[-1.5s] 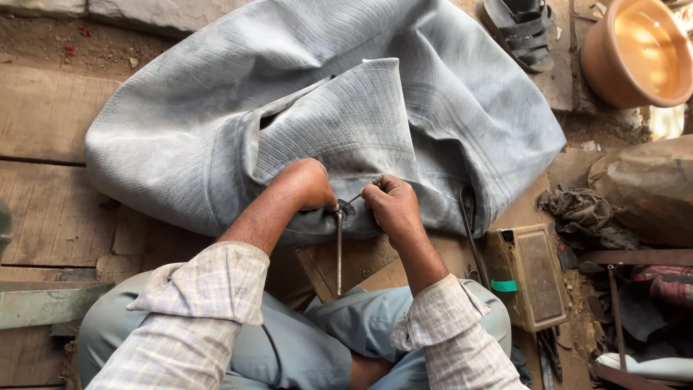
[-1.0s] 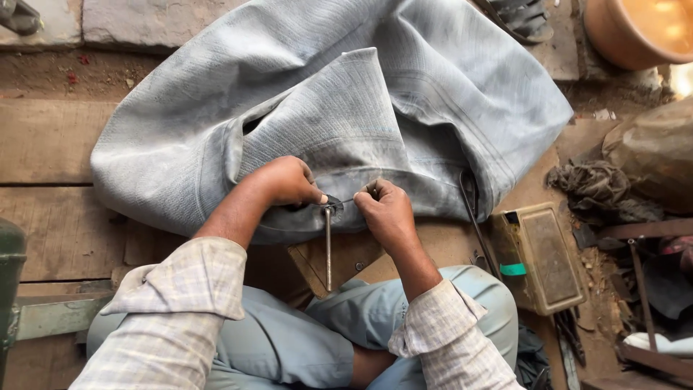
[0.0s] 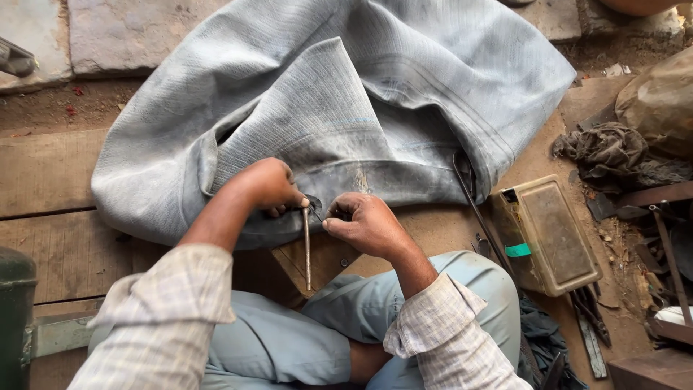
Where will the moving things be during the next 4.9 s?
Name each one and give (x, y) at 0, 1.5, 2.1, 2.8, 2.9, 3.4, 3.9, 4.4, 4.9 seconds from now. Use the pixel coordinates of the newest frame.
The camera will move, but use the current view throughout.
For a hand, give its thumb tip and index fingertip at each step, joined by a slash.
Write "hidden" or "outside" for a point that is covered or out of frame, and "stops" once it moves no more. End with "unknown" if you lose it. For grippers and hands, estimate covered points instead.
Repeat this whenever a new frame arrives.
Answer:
left hand: (305, 205)/(291, 203) (293, 235)/(305, 201) (295, 221)/(303, 192) (298, 243)/(290, 227) (297, 245)/(293, 235) (299, 238)/(299, 230) (302, 230)/(299, 229) stops
right hand: (327, 225)/(331, 222) (326, 216)/(331, 216) (321, 222)/(328, 221) (315, 227)/(320, 221) (316, 227)/(319, 222) (309, 236)/(308, 233) (304, 231)/(304, 228) (327, 212)/(320, 210) (327, 196)/(324, 193)

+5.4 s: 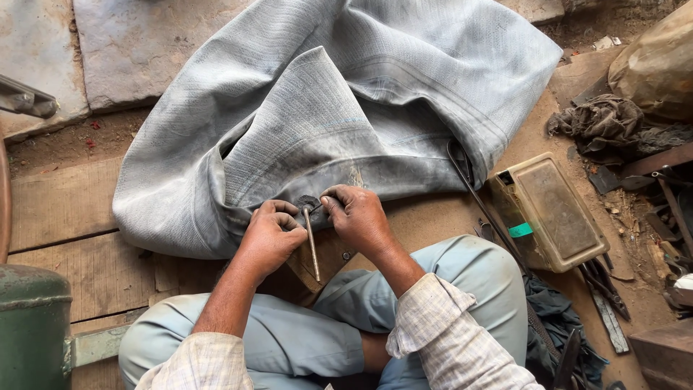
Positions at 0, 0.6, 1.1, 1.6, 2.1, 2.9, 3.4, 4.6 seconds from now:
large grey inner tube with metal valve stem: (323, 119) (324, 118) (321, 119) (319, 119) (320, 118) (322, 115) (321, 116) (257, 136)
left hand: (305, 235)/(299, 237) (305, 235)/(298, 237) (304, 237)/(297, 239) (305, 240)/(296, 241) (300, 231)/(293, 233) (290, 224)/(285, 225) (292, 224)/(285, 221) (309, 211)/(300, 207)

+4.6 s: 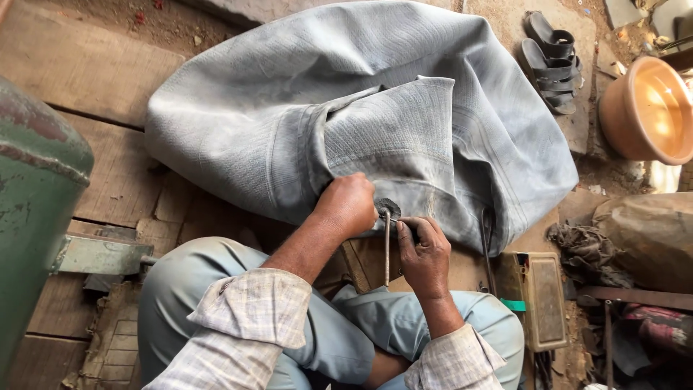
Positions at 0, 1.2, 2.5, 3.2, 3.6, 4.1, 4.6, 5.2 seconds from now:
thin metal pick: (396, 222) hidden hidden (385, 212) (389, 213) (387, 210) hidden hidden
large grey inner tube with metal valve stem: (368, 125) (346, 127) (339, 128) (336, 128) (338, 126) (339, 125) (331, 127) (329, 128)
left hand: (370, 215)/(359, 206) (371, 200)/(369, 197) (378, 202)/(383, 196) (373, 193)/(375, 187) (366, 201)/(371, 190) (371, 209)/(365, 197) (369, 200)/(370, 188) (370, 195)/(371, 186)
right hand: (398, 224)/(400, 221) (390, 215)/(394, 211) (391, 218)/(393, 210) (388, 218)/(390, 210) (395, 218)/(393, 209) (393, 214)/(393, 206) (386, 212)/(390, 208) (386, 214)/(388, 209)

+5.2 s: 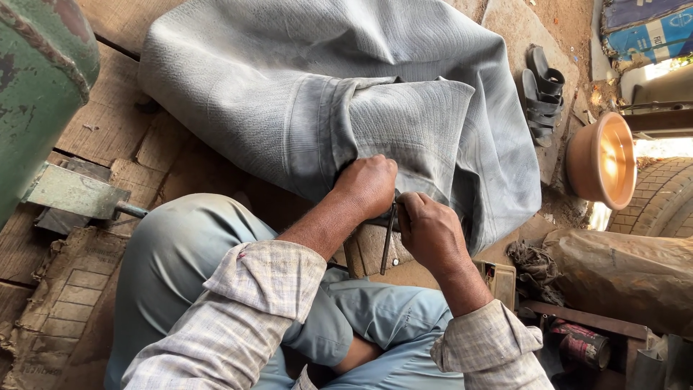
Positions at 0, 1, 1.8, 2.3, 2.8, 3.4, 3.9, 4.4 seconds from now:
thin metal pick: hidden hidden (428, 191) (398, 190) (400, 178) (390, 175) (395, 171) (411, 174)
large grey inner tube with metal valve stem: (361, 108) (358, 110) (365, 105) (378, 106) (381, 105) (380, 103) (379, 105) (386, 107)
left hand: (382, 186)/(383, 177) (386, 177)/(392, 174) (393, 184)/(392, 184) (397, 187)/(391, 185) (389, 197)/(387, 178) (375, 174)/(382, 165) (385, 195)/(386, 171) (381, 197)/(377, 167)
right hand: (400, 209)/(403, 204) (399, 206)/(402, 203) (431, 196)/(426, 191) (394, 193)/(395, 188) (398, 191)/(397, 189) (386, 194)/(388, 188) (391, 186)/(395, 183) (406, 191)/(409, 187)

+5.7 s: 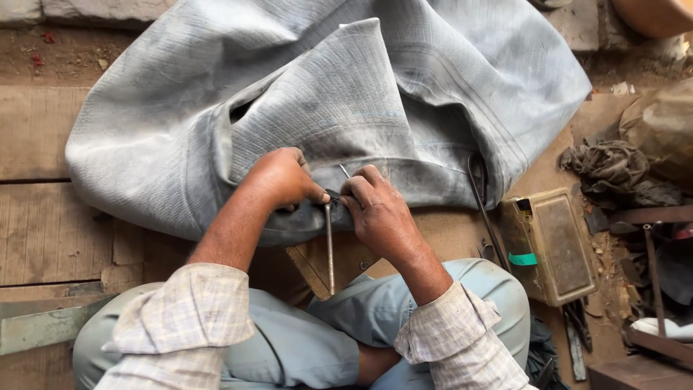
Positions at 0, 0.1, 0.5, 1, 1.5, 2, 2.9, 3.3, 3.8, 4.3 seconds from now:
thin metal pick: (345, 172) (343, 174) (339, 180) (343, 184) (345, 182) (346, 178) (333, 196) stops
large grey inner tube with metal valve stem: (325, 97) (326, 96) (336, 97) (342, 101) (336, 106) (331, 104) (334, 105) stops
left hand: (326, 204)/(305, 183) (324, 203)/(301, 181) (325, 200)/(301, 180) (325, 199)/(309, 177) (315, 212)/(321, 195) (326, 245)/(322, 193) stops

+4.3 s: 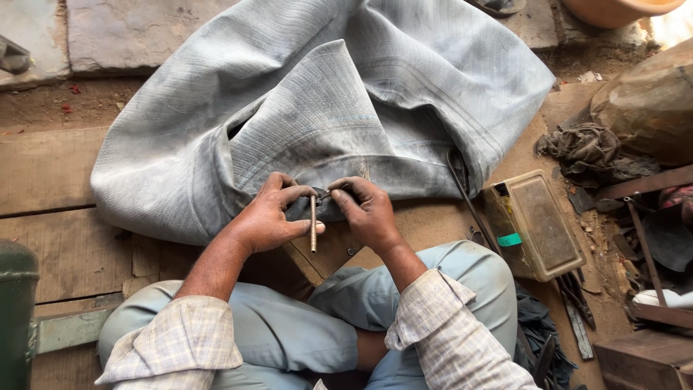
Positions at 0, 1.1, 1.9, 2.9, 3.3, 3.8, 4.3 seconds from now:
left hand: (323, 233)/(314, 190) (320, 227)/(313, 191) (321, 224)/(313, 190) (314, 208)/(312, 199) stops

